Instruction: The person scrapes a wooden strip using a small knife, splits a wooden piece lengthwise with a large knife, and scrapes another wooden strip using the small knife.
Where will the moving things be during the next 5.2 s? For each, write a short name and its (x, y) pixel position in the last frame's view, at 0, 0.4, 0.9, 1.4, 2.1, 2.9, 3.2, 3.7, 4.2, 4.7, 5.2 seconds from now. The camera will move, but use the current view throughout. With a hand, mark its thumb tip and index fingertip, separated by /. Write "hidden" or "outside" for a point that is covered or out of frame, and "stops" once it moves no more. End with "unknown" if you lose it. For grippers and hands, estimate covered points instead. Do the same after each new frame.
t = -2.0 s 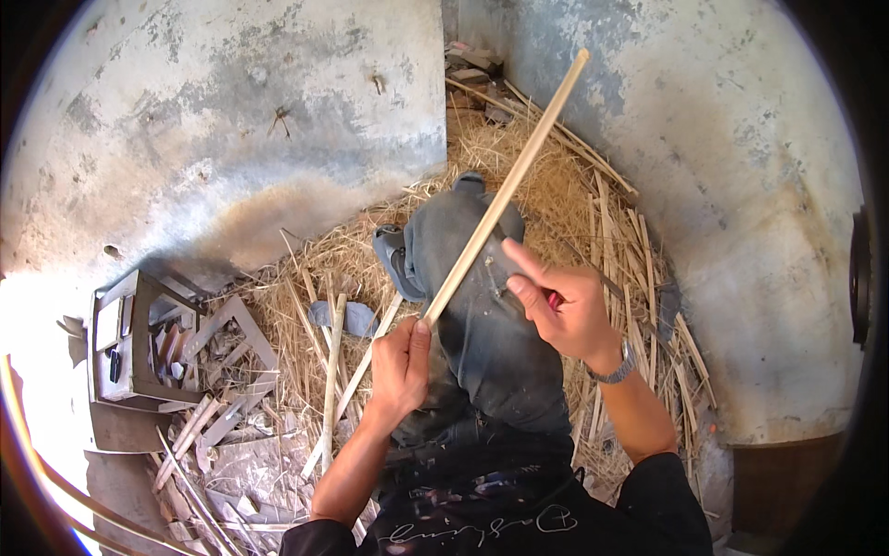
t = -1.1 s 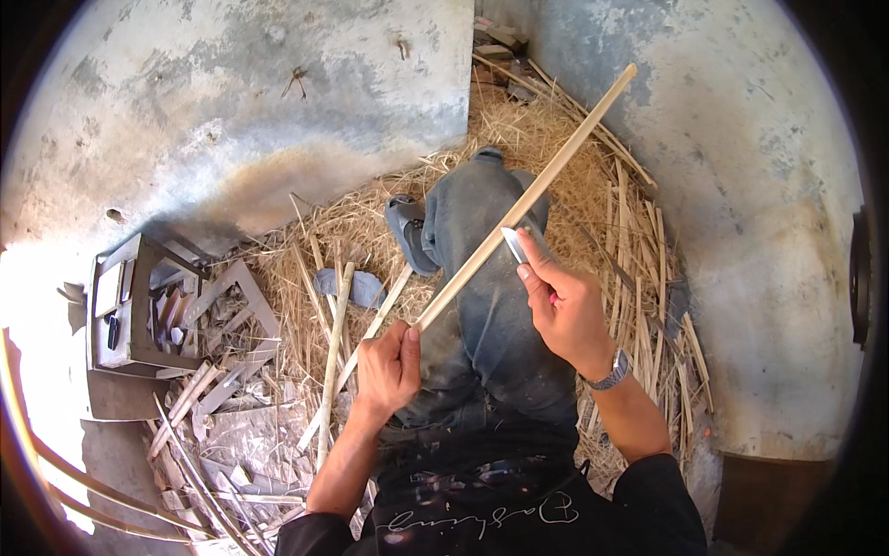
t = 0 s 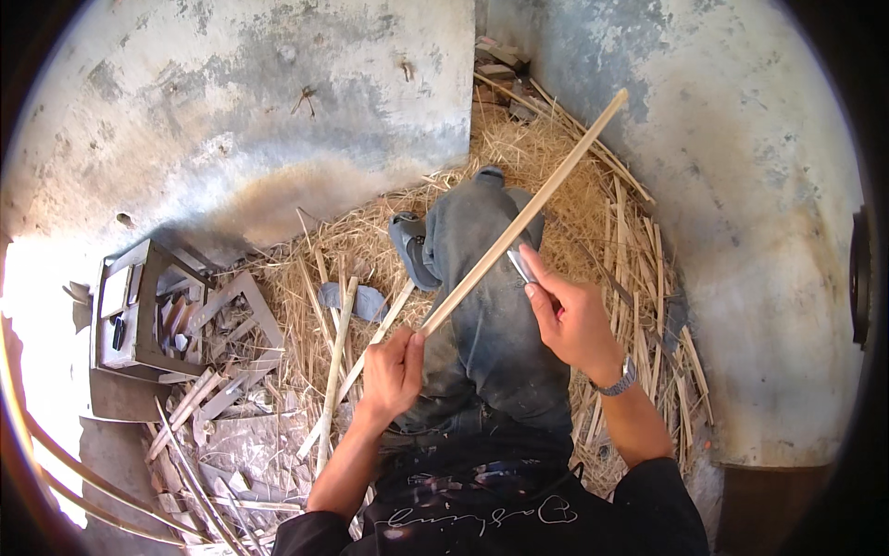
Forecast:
pale wooden strip: (514, 228) (506, 243) (501, 244) (515, 222) (514, 233) (523, 214) stops
small pink-handled knife: (533, 282) (519, 288) (511, 285) (499, 295) (512, 284) (520, 280) (513, 280) (508, 280) (518, 275) (519, 276) (496, 291)
left hand: (418, 333)/(411, 354) (402, 356)/(394, 375) (402, 347)/(396, 369) (427, 325)/(420, 350) (419, 323)/(412, 350) (432, 311)/(424, 336) (435, 306)/(426, 334) (436, 303)/(426, 329) (435, 306)/(423, 332) (435, 309)/(424, 335) (439, 305)/(432, 333)
right hand: (533, 293)/(526, 250) (519, 303)/(512, 262) (516, 295)/(504, 257) (511, 306)/(495, 266) (521, 301)/(504, 256) (520, 289)/(514, 253) (517, 290)/(511, 252) (515, 292)/(505, 252) (520, 288)/(515, 246) (519, 290)/(515, 248) (511, 309)/(493, 262)

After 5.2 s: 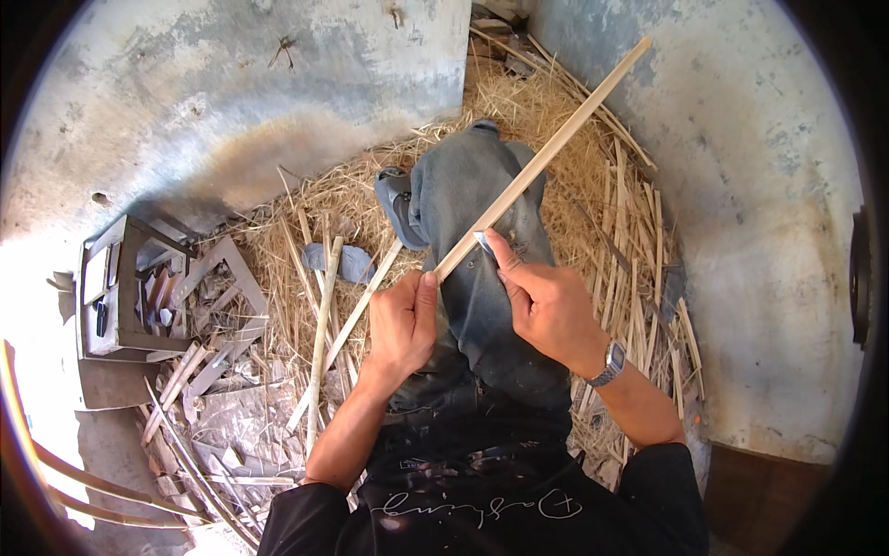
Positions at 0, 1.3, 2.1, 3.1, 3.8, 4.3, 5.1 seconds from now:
pale wooden strip: (531, 172) (510, 136) (484, 108) (432, 300) (456, 275) (492, 205) (513, 226)
small pink-handled knife: (497, 259) (554, 290) (536, 296) (603, 303) (642, 261) (663, 306) (528, 299)
left hand: (431, 274)/(423, 305) (410, 277)/(441, 308) (487, 314)/(496, 302) (368, 305)/(348, 280) (369, 267)/(348, 277) (405, 318)/(412, 341) (454, 322)/(461, 334)
right hand: (513, 279)/(494, 226) (519, 278)/(538, 217) (497, 297)/(498, 246) (584, 309)/(581, 295) (613, 264)/(613, 260) (705, 257)/(696, 236) (525, 308)/(544, 311)

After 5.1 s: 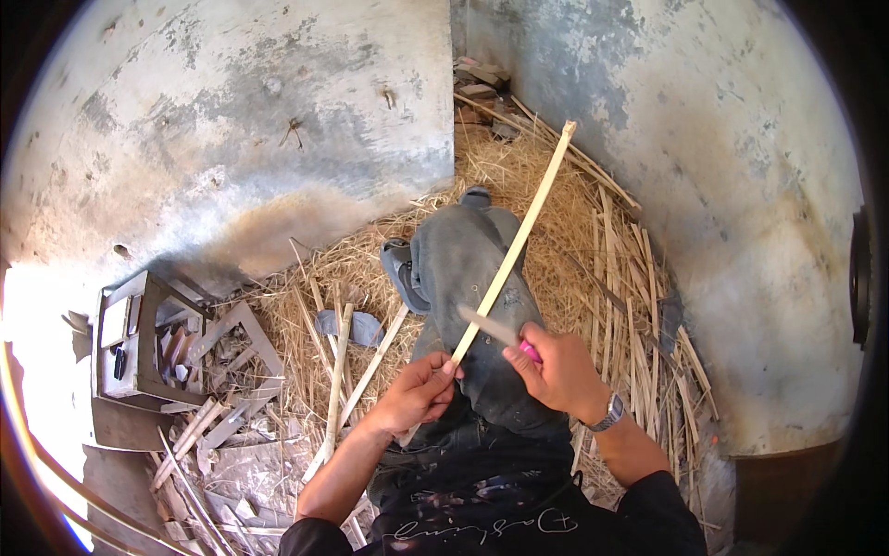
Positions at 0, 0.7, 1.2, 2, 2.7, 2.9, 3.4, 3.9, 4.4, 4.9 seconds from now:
pale wooden strip: (500, 281) (487, 302) (479, 312) (497, 296) (671, 305) (634, 357) stops
small pink-handled knife: (514, 341) (542, 236) (517, 279) (551, 243) (707, 259) (670, 313) (703, 372) (738, 470) (609, 388) (565, 359)
left hand: (452, 365)/(459, 377) (436, 395)/(441, 412) (426, 408)/(426, 421) (451, 403)/(458, 411) (332, 387)/(327, 385) (340, 406)/(331, 404) (408, 433)/(403, 426) (431, 431)/(427, 424) (388, 440)/(383, 433) (354, 365)/(355, 363)
right hand: (510, 347)/(530, 350) (530, 268)/(561, 282) (517, 279)/(556, 283) (528, 250)/(529, 263) (696, 255)/(698, 268) (682, 283)/(677, 305) unknown

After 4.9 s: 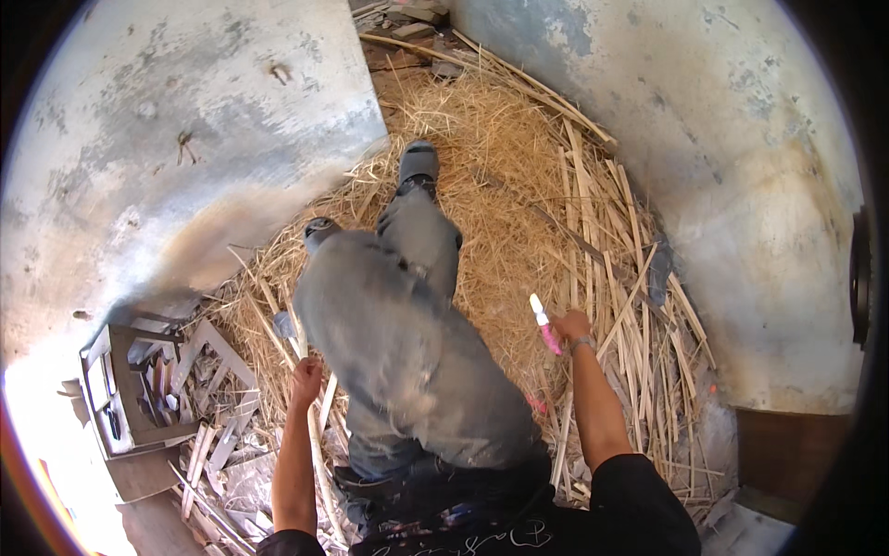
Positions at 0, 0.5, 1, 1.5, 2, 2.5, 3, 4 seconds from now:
long dark bamboo slat: (574, 238) (563, 229) (570, 165) (666, 103) (497, 75) (472, 63) (446, 49) (457, 64)
left hand: (318, 367)/(319, 363) (346, 370)/(345, 369) (325, 324)/(324, 324) outside (541, 38)/(543, 30) (494, 37)/(498, 43) (465, 41)/(474, 56) (477, 54)/(486, 72)
right hand: (559, 319)/(567, 322) (589, 259)/(597, 250) (608, 224)/(612, 223) (629, 141)/(613, 128) (583, 283)/(597, 273) (573, 459)/(586, 469) (581, 452)/(592, 461) (586, 474)/(591, 483)

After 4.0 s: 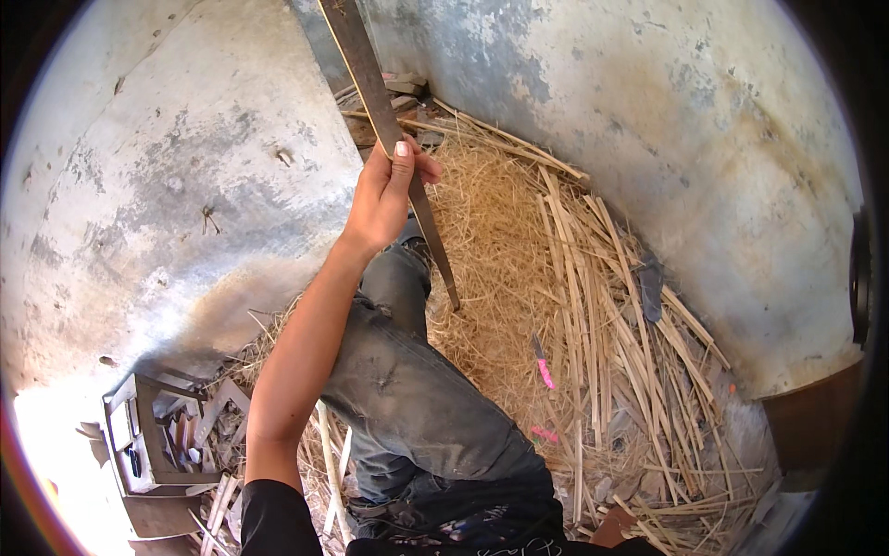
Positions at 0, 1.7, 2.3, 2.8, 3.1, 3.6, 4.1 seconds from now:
thin greenish bamboo strip: hidden (694, 449) (675, 365) (532, 210) (661, 285) (704, 466) hidden
left hand: (405, 141)/(420, 150) (406, 149)/(424, 161) (393, 151)/(414, 160) (394, 154)/(411, 165) (396, 156)/(414, 167) (401, 158)/(423, 168) (397, 162)/(422, 172)
right hand: (614, 499)/(621, 507) (632, 456)/(637, 464) (602, 392)/(603, 390) (542, 382)/(541, 389) (590, 391)/(584, 395) (686, 440)/(683, 444) (578, 452)/(596, 449)

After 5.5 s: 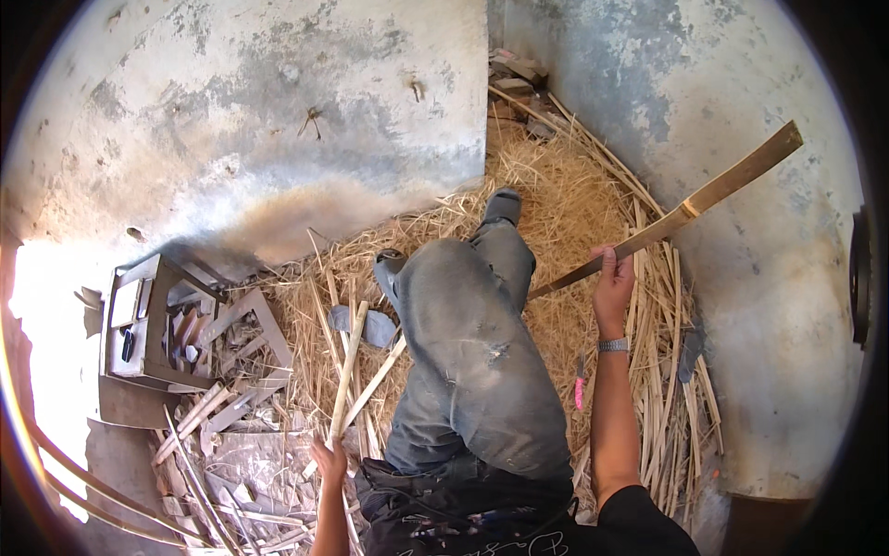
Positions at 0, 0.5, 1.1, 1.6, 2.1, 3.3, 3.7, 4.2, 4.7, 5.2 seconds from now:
long dark bamboo slat: (660, 229) (645, 216) (682, 265) (681, 260) (678, 254) (692, 287) (710, 286) (670, 234) (557, 200) (512, 207)
left hand: (333, 436)/(316, 432) (375, 438)/(376, 438) (382, 466)/(374, 457) (326, 509)/(301, 510) (378, 481)/(367, 472) (382, 464)/(379, 461) (387, 464)/(386, 463) (303, 346)/(302, 328) (589, 236)/(581, 209) (552, 234)/(544, 223)
right hand: (607, 247)/(600, 249) (596, 244)/(589, 246) (637, 267)/(626, 270) (641, 264)/(629, 265) (636, 261)/(624, 262) (648, 283)/(635, 284) (692, 284)/(682, 276) (630, 281)/(624, 271) (599, 381)/(617, 368) (553, 506)/(576, 510)

